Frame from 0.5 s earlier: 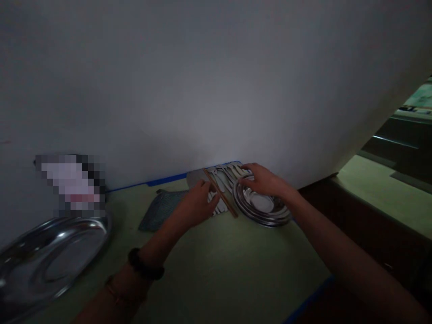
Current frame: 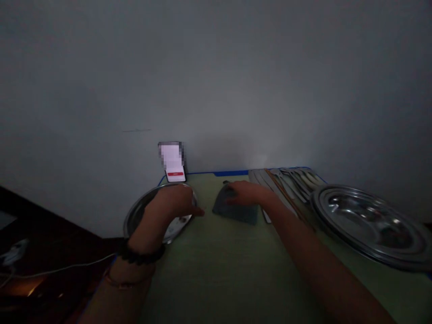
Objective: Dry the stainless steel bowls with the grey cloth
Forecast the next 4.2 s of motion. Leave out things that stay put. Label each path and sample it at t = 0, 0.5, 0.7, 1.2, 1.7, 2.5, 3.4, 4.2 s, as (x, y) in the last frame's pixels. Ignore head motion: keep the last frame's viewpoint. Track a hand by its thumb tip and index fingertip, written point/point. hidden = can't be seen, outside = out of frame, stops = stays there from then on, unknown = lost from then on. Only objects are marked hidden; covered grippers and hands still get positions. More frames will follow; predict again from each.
stainless steel bowl: (161, 214) (158, 211) (162, 209) (167, 204) (168, 203) (201, 167) (201, 150) (211, 164)
wide stainless steel bowl: hidden hidden hidden (164, 214) (164, 216) (159, 200) stops
grey cloth: (236, 204) (236, 204) (236, 204) (236, 204) (236, 204) (236, 204) (236, 204) (262, 138)
left hand: (205, 213)/(191, 213) (183, 212)/(173, 211) (184, 214)/(173, 212) (183, 213)/(169, 218) (185, 210)/(171, 217) (164, 171)/(172, 171) (189, 150)/(185, 139) (198, 148)/(202, 147)
right hand: (227, 203)/(226, 193) (215, 210)/(215, 201) (206, 206)/(206, 200) (191, 202)/(193, 208) (192, 202)/(191, 207) (226, 159)/(212, 171) (236, 186)/(236, 183) (260, 139)/(266, 134)

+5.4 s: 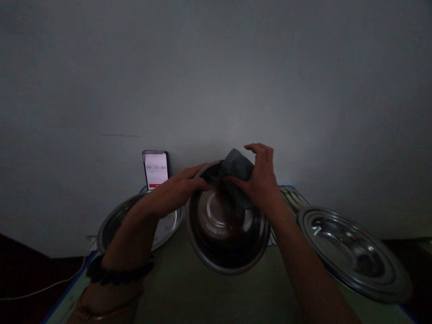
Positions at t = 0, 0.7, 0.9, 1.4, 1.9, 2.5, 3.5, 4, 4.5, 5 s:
stainless steel bowl: (227, 219) (210, 196) (209, 197) (208, 199) (215, 194) (214, 191) (213, 186) (221, 207) (227, 155) (220, 207)
grey cloth: (238, 176) (234, 192) (231, 190) (258, 171) (238, 188) (250, 181) (238, 176) (231, 177) (248, 167) (228, 177)
left hand: (211, 187)/(229, 174) (198, 175)/(203, 171) (197, 175)/(200, 170) (199, 179)/(205, 174) (199, 174)/(207, 166) (195, 173)/(206, 160) (200, 174)/(211, 154) (213, 186)/(208, 194) (210, 167)/(211, 169) (210, 188)/(207, 192)
right hand: (228, 176)/(242, 148) (243, 212)/(240, 195) (238, 210)/(235, 206) (276, 154)/(274, 158) (234, 177)/(239, 170) (244, 179)/(235, 170) (230, 172)/(234, 178) (237, 179)/(234, 177) (241, 167)/(240, 169) (234, 182)/(231, 180)

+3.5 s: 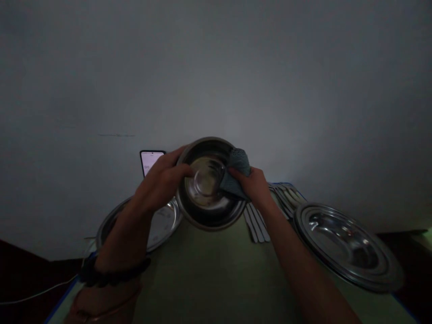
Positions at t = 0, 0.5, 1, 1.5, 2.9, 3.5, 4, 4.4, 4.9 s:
stainless steel bowl: (211, 184) (220, 204) (225, 153) (218, 205) (219, 214) (210, 174) (217, 200) (218, 161) (217, 202)
grey cloth: (236, 174) (229, 175) (246, 165) (226, 175) (231, 177) (235, 175) (232, 170) (240, 171) (226, 173)
left hand: (198, 172)/(209, 152) (211, 184)/(206, 192) (207, 165)/(209, 167) (208, 187)/(206, 191) (209, 188)/(215, 195) (197, 164)/(193, 163) (201, 178)/(195, 191) (197, 159)/(196, 165) (208, 184)/(212, 177)
right hand: (228, 170)/(232, 176) (235, 177)/(232, 175) (239, 165)/(238, 167) (232, 180)/(229, 178) (227, 180)/(233, 174) (228, 177)/(231, 173) (230, 172)/(234, 172) (232, 170)/(232, 172) (234, 179)/(229, 175)

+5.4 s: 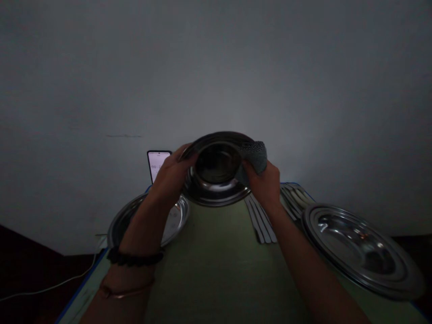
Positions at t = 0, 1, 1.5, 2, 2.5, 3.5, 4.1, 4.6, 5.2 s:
stainless steel bowl: (219, 168) (217, 169) (217, 190) (219, 194) (210, 171) (219, 162) (222, 175) (222, 174) (217, 186)
grey cloth: (252, 160) (246, 167) (244, 172) (244, 167) (235, 177) (244, 170) (251, 161) (249, 161) (244, 164)
left hand: (202, 154)/(207, 148) (201, 150)/(200, 139) (210, 164)/(214, 158) (214, 160)/(222, 152) (197, 153)/(195, 141) (203, 158)/(196, 140) (212, 155)/(212, 142) (214, 165)/(208, 151) (214, 162)/(211, 154)
right hand: (243, 162)/(244, 163) (236, 167)/(239, 170) (240, 180)/(239, 176) (236, 170)/(240, 173) (227, 181)/(227, 179) (233, 173)/(234, 172) (239, 164)/(243, 169) (241, 169)/(243, 170) (235, 168)/(238, 173)

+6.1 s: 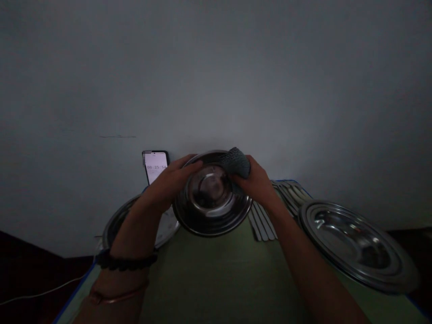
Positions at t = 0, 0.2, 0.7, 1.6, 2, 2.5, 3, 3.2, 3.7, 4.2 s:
stainless steel bowl: (212, 193) (210, 203) (209, 187) (211, 200) (209, 166) (210, 206) (209, 166) (212, 160) (212, 193) (216, 161)
grey cloth: (236, 165) (228, 169) (235, 173) (236, 168) (236, 172) (230, 170) (230, 178) (232, 176) (232, 165) (239, 173)
left hand: (205, 162)/(210, 158) (213, 169)/(219, 166) (204, 156)/(208, 153) (208, 165)/(218, 159) (194, 143)/(199, 133) (211, 172)/(219, 164) (195, 147)/(196, 134) (198, 152)/(192, 135) (204, 169)/(203, 179) (197, 156)/(198, 159)
right hand: (230, 176)/(233, 161) (224, 176)/(225, 168) (227, 168)/(231, 173) (227, 174)/(229, 171) (228, 166)/(228, 170) (228, 177)/(229, 175) (227, 168)/(224, 172) (224, 172)/(226, 172) (228, 169)/(232, 170) (229, 170)/(230, 172)

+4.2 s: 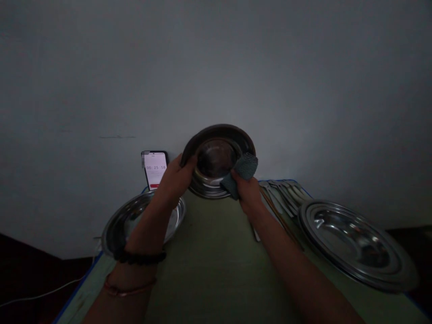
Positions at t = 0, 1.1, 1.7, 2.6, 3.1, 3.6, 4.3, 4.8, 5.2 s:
stainless steel bowl: (218, 161) (214, 163) (213, 179) (206, 184) (209, 181) (212, 178) (205, 168) (220, 174) (225, 179)
grey cloth: (240, 173) (241, 168) (243, 164) (238, 169) (239, 170) (241, 167) (231, 169) (238, 171) (223, 177)
left hand: (199, 156)/(200, 159) (193, 150)/(200, 147) (206, 147)/(209, 146) (197, 163)/(204, 167) unknown
right hand: (231, 170)/(231, 172) (231, 173)/(233, 170) (234, 165)/(236, 169) (230, 177)/(234, 176) (229, 169)/(229, 168) (232, 173)/(236, 173) (226, 170)/(231, 168) (244, 164)/(242, 164) (235, 161)/(235, 160)

